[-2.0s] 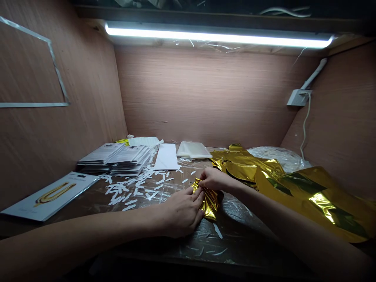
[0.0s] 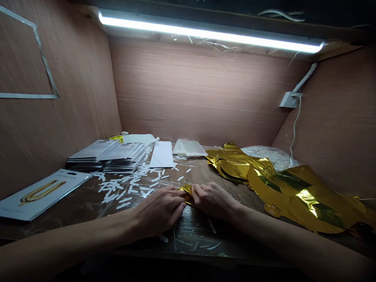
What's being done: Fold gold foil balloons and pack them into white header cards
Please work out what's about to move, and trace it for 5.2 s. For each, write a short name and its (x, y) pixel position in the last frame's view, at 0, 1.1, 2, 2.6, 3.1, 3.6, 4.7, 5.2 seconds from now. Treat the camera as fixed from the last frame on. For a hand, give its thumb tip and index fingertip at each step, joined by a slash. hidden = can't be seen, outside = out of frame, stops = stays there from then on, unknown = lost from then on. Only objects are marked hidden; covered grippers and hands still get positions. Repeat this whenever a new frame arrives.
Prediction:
folded gold foil balloon: (188, 194) (199, 199) (196, 200) (198, 198) (193, 185) stops
white header card: (162, 154) (162, 154) (162, 154) (162, 154) (165, 154) (165, 149) (162, 136) (168, 152)
left hand: (187, 204)/(187, 212) (188, 206)/(192, 197) (187, 207)/(191, 196) (183, 206)/(193, 197) (166, 167)/(161, 168) (158, 159)/(161, 162) (156, 137)/(154, 127) (163, 156)/(166, 148)
right hand: (198, 194)/(198, 197) (222, 205)/(205, 210) (208, 199)/(206, 206) (205, 198)/(195, 194) (205, 189)/(198, 184) stops

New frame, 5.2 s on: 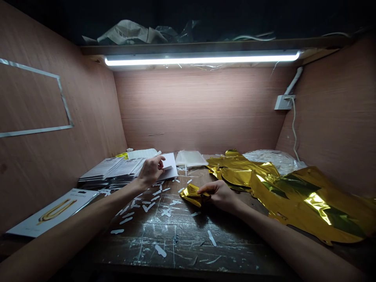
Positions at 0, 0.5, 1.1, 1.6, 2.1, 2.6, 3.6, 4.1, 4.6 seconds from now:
folded gold foil balloon: (193, 195) (199, 183) (201, 182) (199, 194) (192, 211) (190, 211) (191, 211) stops
white header card: (168, 165) (168, 164) (166, 167) (185, 192) (184, 179) (182, 176) (180, 178) stops
left hand: (163, 169)/(166, 162) (167, 175)/(169, 175) (167, 162)/(166, 166) (225, 253)/(201, 242) (194, 225)/(200, 207) (188, 223)/(191, 202) (200, 230)/(189, 203) (200, 230)/(188, 206) (193, 221)/(195, 204)
right hand: (205, 200)/(197, 195) (204, 187)/(201, 183) (203, 186)/(202, 183) (208, 195)/(202, 196) (196, 222)/(202, 222) (195, 206)/(188, 204) stops

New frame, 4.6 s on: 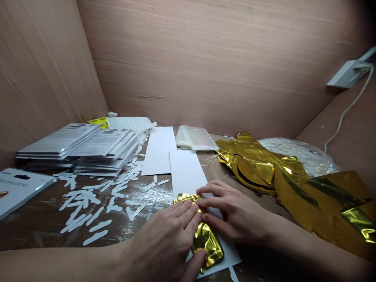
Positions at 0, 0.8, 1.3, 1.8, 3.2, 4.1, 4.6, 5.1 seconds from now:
white header card: (190, 186) (203, 201) (206, 230) (201, 231) (206, 166) (196, 184) (206, 188) (211, 182)
left hand: (206, 251)/(207, 215) (204, 258)/(210, 228) (195, 262)/(206, 258) (183, 197)/(183, 187) (184, 179)/(188, 163) (175, 174)/(179, 168) (180, 183)/(180, 184) (183, 177)/(179, 189)
right hand: (205, 216)/(196, 209) (207, 185)/(208, 189) (206, 216)/(195, 193) (205, 222)/(202, 195) (219, 180)/(209, 183) (214, 193)/(212, 196) (230, 192)/(223, 193) (238, 191)/(230, 192)

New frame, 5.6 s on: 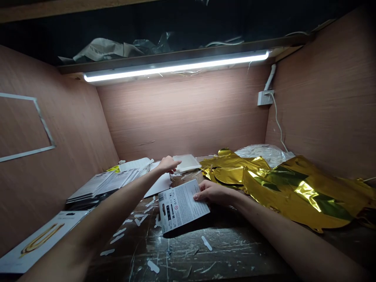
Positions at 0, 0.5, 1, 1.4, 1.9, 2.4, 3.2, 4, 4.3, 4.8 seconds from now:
white header card: (183, 205) (183, 203) (183, 188) (184, 191) (183, 194) (183, 184) (186, 175) (188, 177) (185, 178) (184, 178)
clear plastic sleeve: (186, 163) (185, 163) (159, 161) (151, 163) (153, 173) (153, 175) (163, 172) (163, 169) (159, 169) (157, 171)
left hand: (182, 164)/(177, 169) (179, 157)/(176, 158) (162, 169)/(161, 165) (163, 177)/(163, 173) (160, 176)/(164, 175) (163, 180)/(170, 179) (167, 183)/(177, 184) (169, 183)/(179, 189) (176, 196)/(179, 194) (174, 195)/(180, 190)
right hand: (194, 200)/(198, 202) (194, 199)/(197, 201) (194, 188)/(195, 192) (193, 189)/(195, 193) (193, 191)/(193, 193) (193, 182)/(197, 188) (196, 173)/(201, 179) (191, 180)/(194, 182) (189, 182)/(192, 184) (190, 181)/(191, 182)

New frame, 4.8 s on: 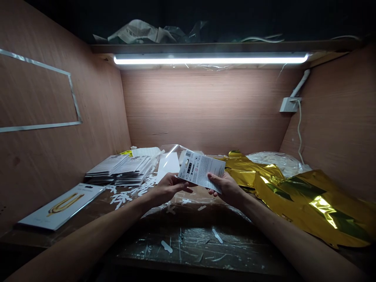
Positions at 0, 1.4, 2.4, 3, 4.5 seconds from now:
white header card: (201, 170) (200, 168) (198, 169) (199, 171) (181, 167)
clear plastic sleeve: (176, 159) (179, 151) (179, 151) (192, 165) (182, 168)
left hand: (192, 184)/(197, 181) (187, 174)/(193, 174) (194, 180)/(194, 181) (180, 166)/(183, 162) (183, 168)/(183, 166)
right hand: (206, 174)/(205, 175) (204, 174)/(200, 174) (202, 176)/(199, 176) (202, 175)/(203, 178) (197, 177)/(198, 185)

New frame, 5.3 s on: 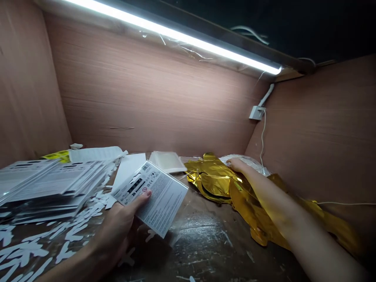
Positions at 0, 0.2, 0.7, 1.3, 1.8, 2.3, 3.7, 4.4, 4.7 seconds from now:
white header card: (151, 197) (152, 198) (151, 196) (140, 191) (146, 192) (147, 192) (156, 195) (159, 197) (157, 199)
clear plastic sleeve: (153, 198) (154, 200) (153, 197) (143, 192) (148, 194) (150, 193) (157, 197) (159, 199) (157, 201)
thin white straw: hidden hidden (223, 158) (177, 193) (181, 194) (187, 181) hidden hidden hidden
left hand: (152, 194)/(152, 190) (154, 194)/(154, 188) (150, 193)/(153, 189) (140, 187)/(144, 185) (142, 188)/(145, 184) (144, 190)/(146, 189) (156, 209)/(164, 196) (161, 224)/(164, 212) (160, 223)/(163, 212)
right hand: (225, 164)/(225, 162) (225, 164)/(226, 163) (226, 154)/(225, 155) (195, 190)/(195, 186) (196, 191)/(196, 188) (198, 186)/(198, 179) (185, 208)/(183, 205) (157, 246)/(153, 243) (155, 239)/(156, 242)

